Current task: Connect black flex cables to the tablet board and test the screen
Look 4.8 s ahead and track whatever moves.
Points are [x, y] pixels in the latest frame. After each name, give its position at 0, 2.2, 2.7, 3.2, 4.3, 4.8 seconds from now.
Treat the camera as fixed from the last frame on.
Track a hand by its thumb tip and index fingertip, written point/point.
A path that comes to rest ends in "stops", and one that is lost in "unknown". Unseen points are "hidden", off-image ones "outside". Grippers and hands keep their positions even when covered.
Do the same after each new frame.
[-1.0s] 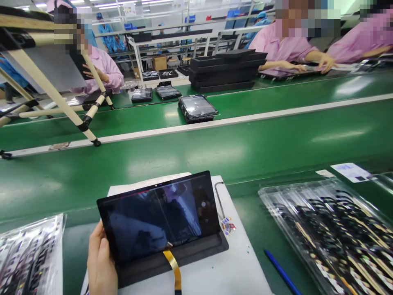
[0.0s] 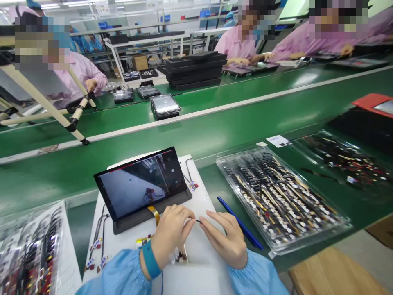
white foam sheet: [187, 280] [187, 280] [187, 280] [187, 280] [167, 276] [146, 266]
black flex cable: [195, 220] [189, 226] [189, 226] [184, 223] [182, 227] [182, 227]
left hand: [191, 218]/[193, 221] [96, 210]/[97, 202] [98, 211]/[102, 200] [101, 216]/[96, 203] [145, 289]/[149, 265] [126, 291]/[128, 266]

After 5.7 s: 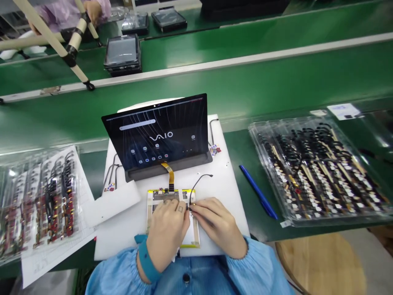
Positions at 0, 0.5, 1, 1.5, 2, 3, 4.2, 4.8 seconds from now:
white foam sheet: [112, 203] [112, 203] [112, 203] [112, 203] [112, 203] [112, 203] [118, 215] [184, 223]
black flex cable: [195, 184] [195, 183] [195, 183] [193, 181] [192, 181] [191, 181] [188, 202] [188, 202]
left hand: [179, 208]/[183, 214] [180, 208]/[182, 217] [174, 216]/[182, 209] [173, 222]/[184, 208] [181, 227]/[189, 213] [181, 227]/[187, 210] [116, 216]/[109, 201] [174, 225]/[187, 204]
right hand: [196, 210]/[190, 208] [197, 210]/[191, 207] [199, 211]/[193, 208] [200, 212]/[192, 209] [199, 212]/[192, 209] [198, 211]/[188, 207] [176, 182]/[172, 161] [207, 165]/[200, 159]

